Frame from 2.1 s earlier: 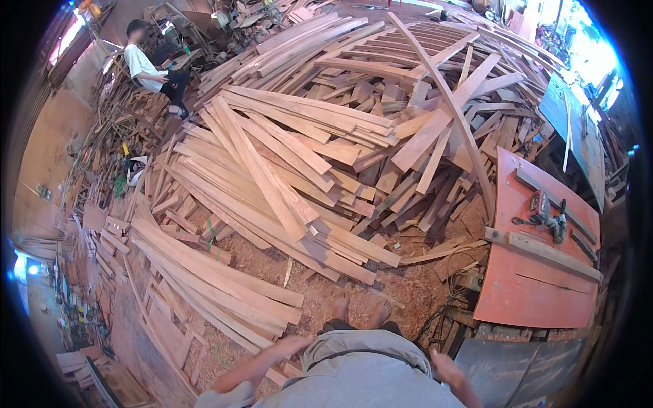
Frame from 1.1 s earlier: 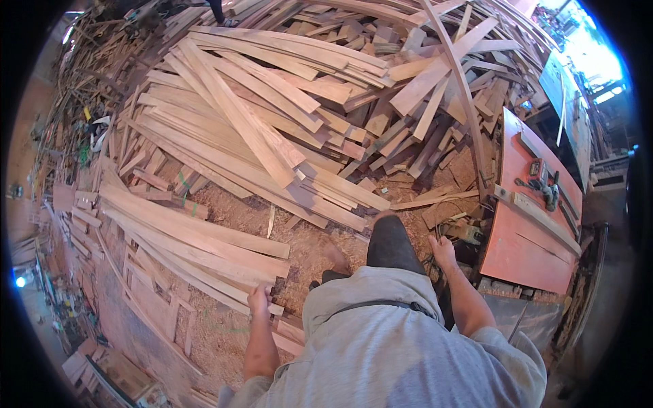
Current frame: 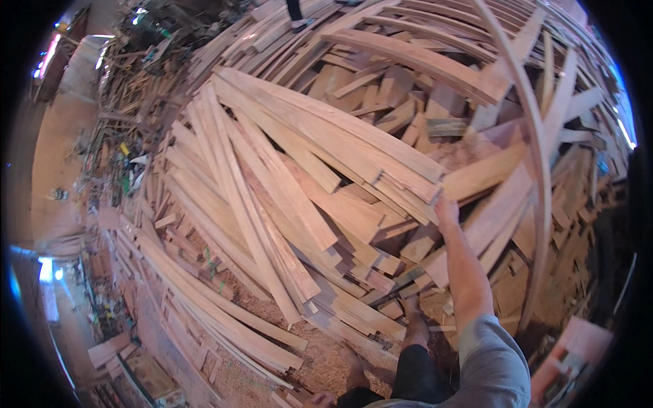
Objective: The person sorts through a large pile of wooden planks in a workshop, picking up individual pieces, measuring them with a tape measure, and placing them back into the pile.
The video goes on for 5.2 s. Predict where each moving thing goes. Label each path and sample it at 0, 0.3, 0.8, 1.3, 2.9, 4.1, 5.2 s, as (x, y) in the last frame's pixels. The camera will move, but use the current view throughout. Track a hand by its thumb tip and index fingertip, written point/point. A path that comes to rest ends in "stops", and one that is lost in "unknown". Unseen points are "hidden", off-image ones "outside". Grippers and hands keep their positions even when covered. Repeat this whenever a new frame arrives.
long pale wooden plank: (335, 135) (327, 124) (281, 200) (226, 254) (205, 314) stops
pinkish wooden plank: (337, 120) (332, 112) (302, 167) (313, 118) stops
left hand: (330, 404)/(329, 397) (338, 391)/(338, 387) (319, 269)/(331, 271) (318, 325)/(327, 333) outside (325, 378)/(324, 373) (346, 375)/(342, 374)
right hand: (440, 194)/(439, 196) (426, 178)/(430, 182) (348, 289)/(350, 282) (327, 373)/(334, 371) (259, 396)/(266, 391) (429, 225)/(435, 212) (457, 205)/(461, 187)

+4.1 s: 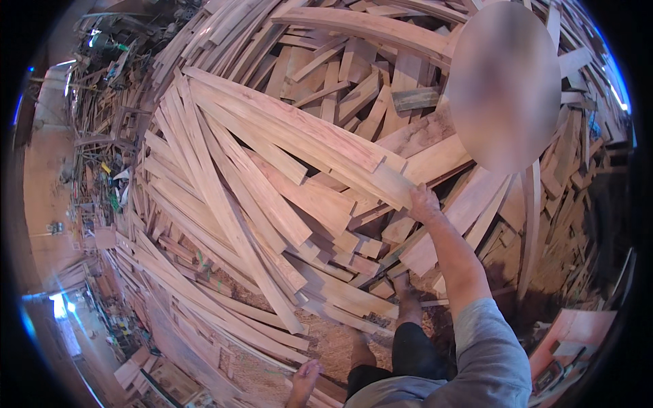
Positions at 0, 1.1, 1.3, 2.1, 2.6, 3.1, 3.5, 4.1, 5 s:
left hand: (319, 368)/(319, 363) (340, 364)/(337, 362) (341, 363)/(341, 360) (308, 386)/(312, 383) (320, 384)/(326, 380) (316, 382)/(323, 381) (306, 376)/(313, 373) (312, 383)/(317, 382) (303, 382)/(307, 380)
right hand: (409, 209)/(414, 194) (435, 189)/(439, 169) (419, 226)/(420, 208) (405, 333)/(413, 325) (367, 329)/(372, 324) (386, 340)/(396, 328) (387, 344)/(395, 337) (387, 337)/(390, 333) (370, 355)/(382, 343)

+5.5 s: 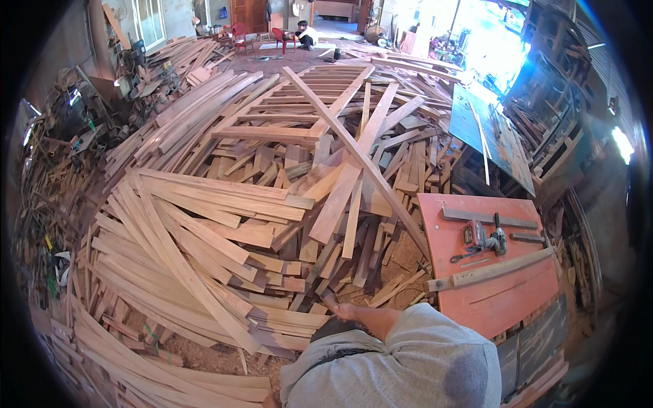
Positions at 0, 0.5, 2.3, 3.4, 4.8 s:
left hand: (272, 385)/(277, 386) (276, 387)/(281, 388) (292, 387)/(300, 389) (282, 388)/(286, 389) (264, 362)/(265, 364)
right hand: (332, 307)/(336, 316) (328, 315)/(336, 319) (328, 304)/(331, 302) (336, 314)/(341, 312) (422, 335)/(424, 338)

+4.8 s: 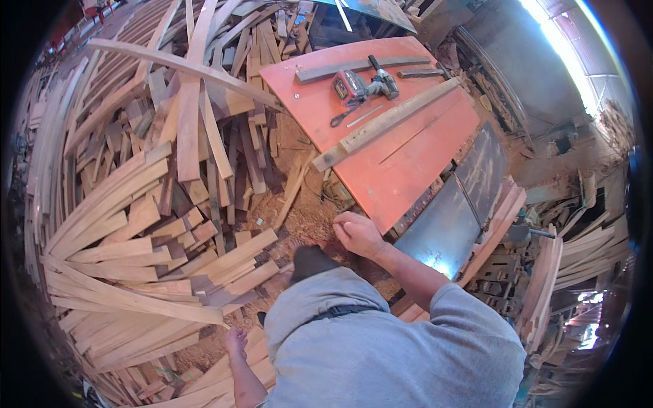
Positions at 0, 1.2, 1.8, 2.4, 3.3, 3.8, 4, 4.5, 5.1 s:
tape measure: hidden (328, 140) (200, 268) (216, 286) (215, 289) (231, 308) (227, 303) (215, 288) (214, 289)
left hand: (234, 326)/(237, 327) (272, 318)/(275, 317) (237, 331)/(237, 330) (227, 318)/(220, 320) (231, 321)/(227, 325) (223, 323)/(223, 321) (220, 324)/(219, 323) (222, 322)/(218, 324) (223, 319)/(219, 319)
right hand: (340, 224)/(344, 226) (320, 141)/(328, 127) (198, 263)/(198, 263) (216, 281)/(218, 280) (210, 287)/(213, 282) (233, 309)/(238, 306) (229, 306)/(236, 301) (216, 285)/(217, 282) (213, 286)/(216, 282)

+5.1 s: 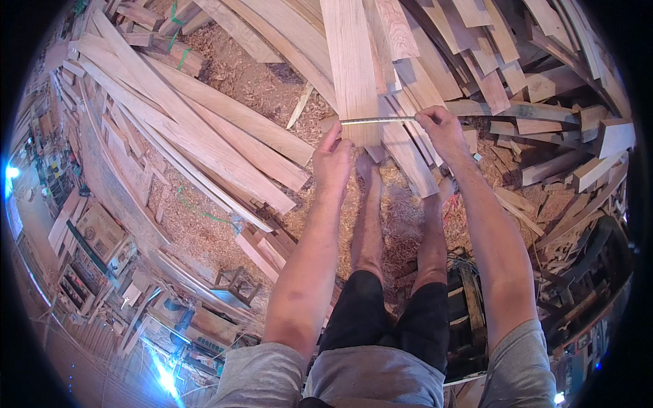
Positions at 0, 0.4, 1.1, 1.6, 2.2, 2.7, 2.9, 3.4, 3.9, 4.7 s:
left hand: (351, 141)/(341, 124) (352, 144)/(339, 125) (351, 145)/(338, 123) (327, 133)/(331, 124) (336, 115)/(347, 106) (464, 250)/(458, 209) unknown
right hand: (419, 117)/(422, 117) (419, 118)/(422, 118) (419, 118)/(422, 119) (461, 174)/(450, 171) (575, 337)/(574, 333) (570, 323)/(573, 313) (572, 324)/(573, 317) (578, 322)/(570, 324) (550, 298)/(547, 302) (496, 299)/(498, 303)

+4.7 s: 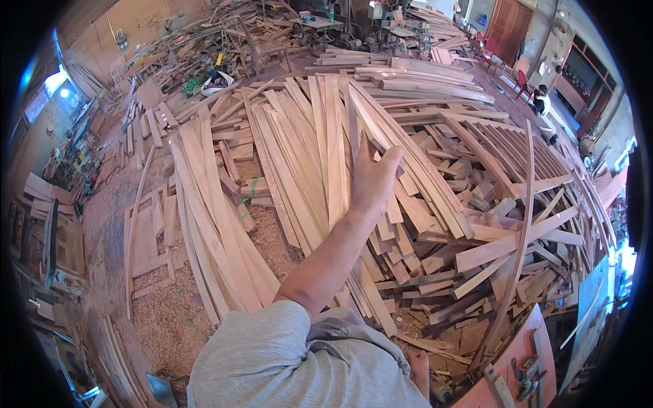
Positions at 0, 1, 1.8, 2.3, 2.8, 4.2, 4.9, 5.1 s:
wide light wooden plank: (371, 122) (378, 121) (351, 193) (347, 190) (350, 181) (480, 192) (479, 180) (479, 180)
left hand: (402, 151)/(393, 137) (406, 168)/(382, 138) (348, 259)/(349, 257) (333, 258)/(337, 261) (338, 259)/(338, 259) (484, 219)/(482, 220) (401, 279)/(400, 283) (402, 266)/(402, 272)
right hand: (410, 353)/(415, 359) (403, 350)/(408, 356) (403, 360)/(405, 363) (397, 371)/(395, 375) (425, 349)/(422, 355) (518, 286)/(515, 287) (452, 238)/(458, 233) (452, 238)/(455, 234)

